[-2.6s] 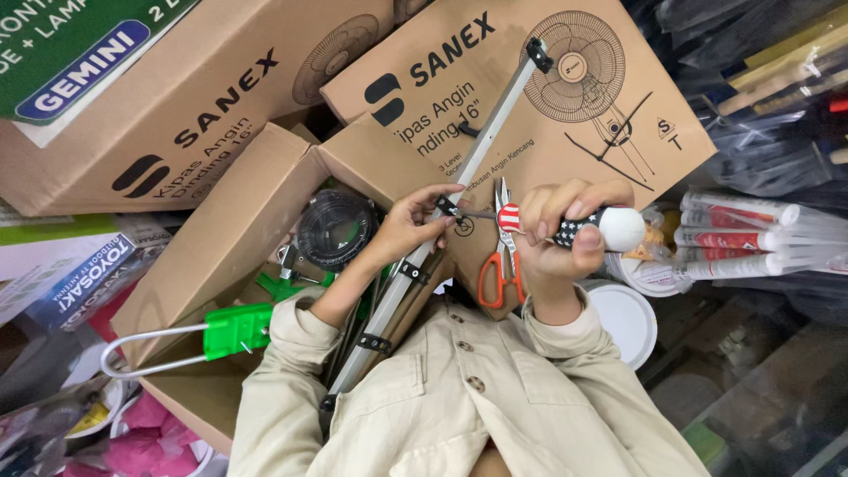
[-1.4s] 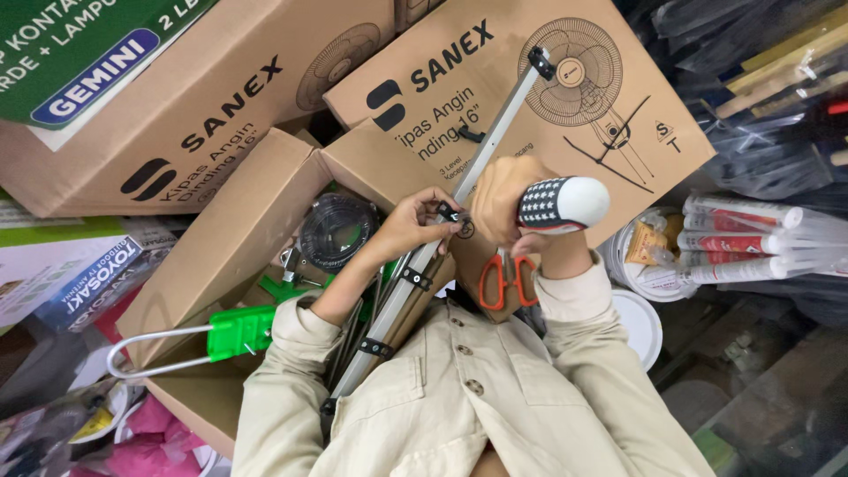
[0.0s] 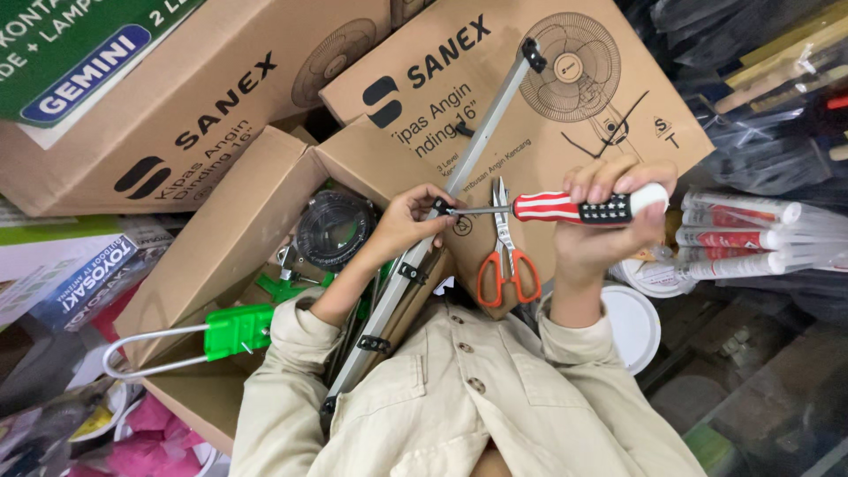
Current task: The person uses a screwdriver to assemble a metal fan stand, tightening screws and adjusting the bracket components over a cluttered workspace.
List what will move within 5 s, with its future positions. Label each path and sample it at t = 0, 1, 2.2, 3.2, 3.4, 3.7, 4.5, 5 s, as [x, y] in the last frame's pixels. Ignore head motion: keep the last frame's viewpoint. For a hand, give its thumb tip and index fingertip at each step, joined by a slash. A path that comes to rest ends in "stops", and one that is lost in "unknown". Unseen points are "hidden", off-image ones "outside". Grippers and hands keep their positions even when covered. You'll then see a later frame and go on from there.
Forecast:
screwdriver with stars-and-stripes handle: [556, 207] [554, 219] [533, 230] [542, 225] [558, 188] [544, 228] [635, 188] [565, 165]
left hand: [451, 220]/[450, 207] [453, 218]/[454, 204] [452, 216]/[452, 201] [448, 213]/[449, 197] [449, 227]/[456, 194] [447, 226]/[458, 183] [444, 214]/[443, 182] [439, 211]/[436, 192]
right hand: [663, 202]/[623, 189] [627, 250]/[598, 204] [585, 275]/[579, 213] [590, 233]/[583, 215] [603, 206]/[600, 152] [562, 269]/[560, 248] [741, 195]/[699, 172] [533, 163]/[555, 150]

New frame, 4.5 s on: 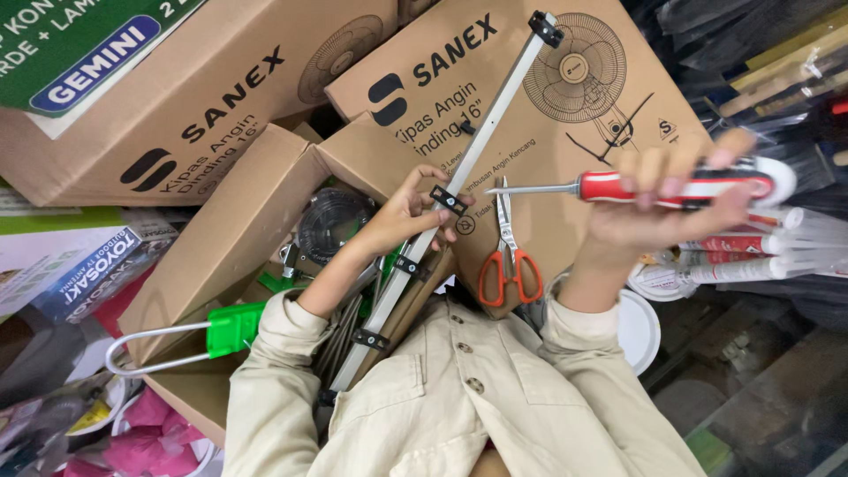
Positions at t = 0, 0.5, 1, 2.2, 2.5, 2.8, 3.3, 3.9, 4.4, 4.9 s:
screwdriver with stars-and-stripes handle: [636, 187] [565, 165] [525, 169] [609, 179] [586, 170] [566, 155] [547, 147] [532, 178] [534, 195] [564, 200]
silver metal bar with black brackets: [441, 212] [440, 206] [443, 204] [437, 193] [443, 191] [439, 190] [442, 192] [435, 198] [438, 194] [443, 194]
left hand: [445, 213]/[444, 181] [440, 210]/[436, 191] [428, 196]/[441, 185] [448, 188]/[452, 186] [429, 172]/[461, 190] [436, 166]/[464, 166] [436, 169]/[462, 169] [427, 173]/[455, 173] [429, 173]/[458, 170] [438, 173]/[465, 171]
right hand: [741, 194]/[699, 171] [533, 163]/[555, 150] [491, 172]/[507, 155] [711, 176]/[671, 157] [658, 189]/[635, 148] [617, 162]/[612, 127] [594, 158]/[585, 99] [541, 172]/[555, 147] [537, 232]/[553, 171] [567, 179]/[598, 171]

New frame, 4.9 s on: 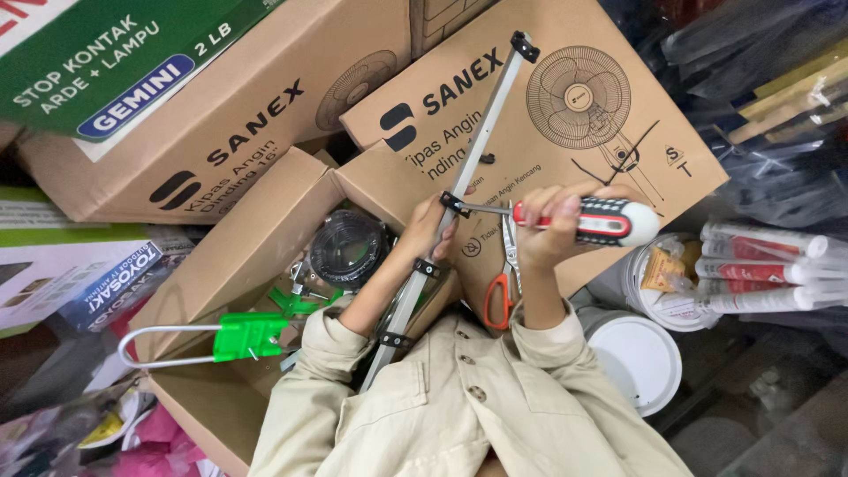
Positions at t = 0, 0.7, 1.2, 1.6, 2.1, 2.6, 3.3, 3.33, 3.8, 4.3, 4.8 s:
screwdriver with stars-and-stripes handle: [559, 217] [547, 227] [556, 240] [544, 230] [540, 186] [556, 206] [555, 212] [552, 213] [545, 206] [522, 234] [534, 222]
right hand: [561, 197]/[592, 191] [533, 223]/[542, 215] [580, 291]/[566, 256] [565, 226]/[575, 217] [608, 188]/[573, 149] [608, 185]/[611, 181] [596, 228]/[625, 187] [589, 228]/[616, 188] [561, 228]/[562, 202] [537, 270]/[526, 229] [520, 225]/[526, 210]

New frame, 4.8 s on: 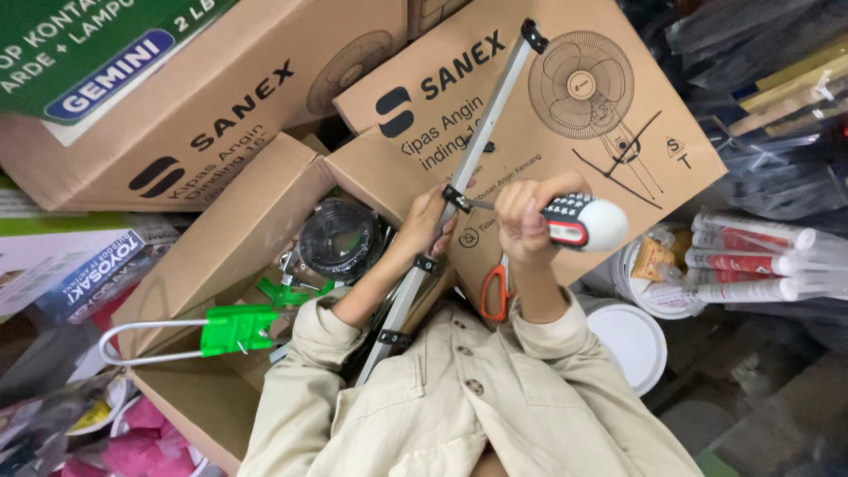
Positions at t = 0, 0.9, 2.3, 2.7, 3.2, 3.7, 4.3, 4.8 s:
screwdriver with stars-and-stripes handle: [543, 216] [553, 211] [553, 204] [549, 212] [549, 210] [537, 220] [548, 242] [553, 212]
right hand: [529, 219]/[534, 203] [543, 201]/[546, 205] [568, 234]/[566, 192] [557, 206]/[568, 198] [582, 244]/[573, 198] [537, 224]/[548, 220] [593, 299]/[553, 276] [559, 207]/[566, 198]

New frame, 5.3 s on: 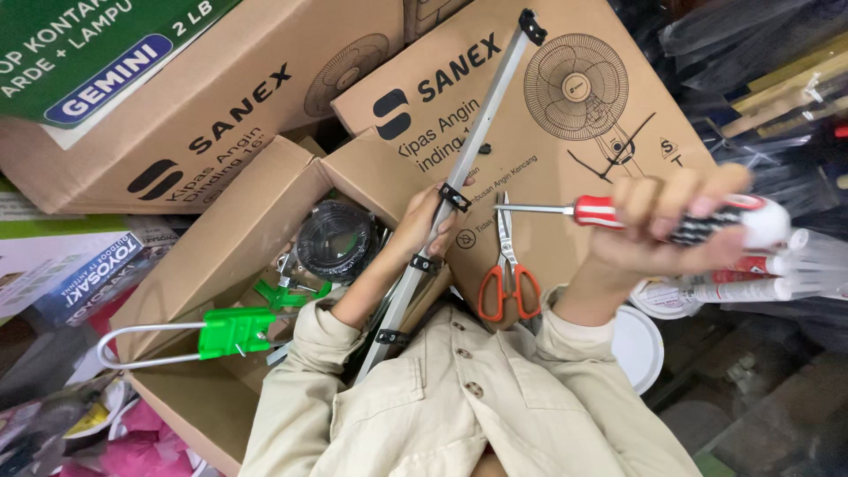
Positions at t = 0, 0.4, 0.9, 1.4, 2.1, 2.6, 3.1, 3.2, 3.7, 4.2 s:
screwdriver with stars-and-stripes handle: [636, 216] [642, 215] [587, 201] [579, 208] [559, 213] [550, 203] [535, 192] [534, 196] [529, 170] [569, 177]
left hand: [438, 183]/[471, 180] [440, 183]/[473, 184] [443, 184]/[476, 184] [446, 183]/[476, 189] [437, 176]/[472, 194] [442, 178]/[466, 198] [440, 180]/[463, 199] [439, 180]/[464, 201] [442, 190]/[456, 223] [442, 177]/[461, 204]
right hand: [748, 239]/[695, 212] [762, 231]/[710, 211] [668, 208]/[634, 192] [650, 222]/[619, 200] [597, 262]/[570, 238] [604, 258]/[569, 242] [553, 223]/[528, 196] [541, 212]/[529, 185] [548, 214]/[522, 187] [551, 167]/[570, 143]

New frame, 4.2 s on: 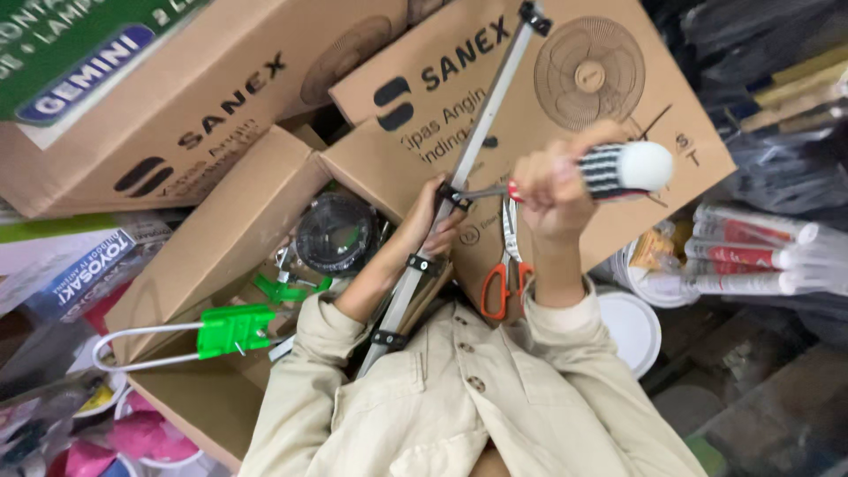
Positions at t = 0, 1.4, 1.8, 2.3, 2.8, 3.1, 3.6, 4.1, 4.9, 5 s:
screwdriver with stars-and-stripes handle: [570, 178] [550, 187] [539, 207] [515, 201] [517, 192] [509, 183] [523, 165] [516, 204] [546, 181] [542, 195]
left hand: [440, 174]/[460, 201] [441, 172]/[464, 191] [447, 176]/[469, 196] [440, 173]/[462, 201] [443, 172]/[442, 218] [448, 174]/[441, 218] [437, 168]/[429, 216] [441, 175]/[462, 196] [449, 172]/[448, 215] [446, 181]/[466, 199]
right hand: [551, 168]/[571, 143] [545, 199]/[549, 180] [561, 251]/[542, 233] [489, 187]/[507, 182] [510, 233]/[498, 190] [508, 228]/[506, 205] [500, 173]/[519, 148] [559, 258]/[531, 236] [602, 184]/[577, 155] [591, 218]/[563, 178]

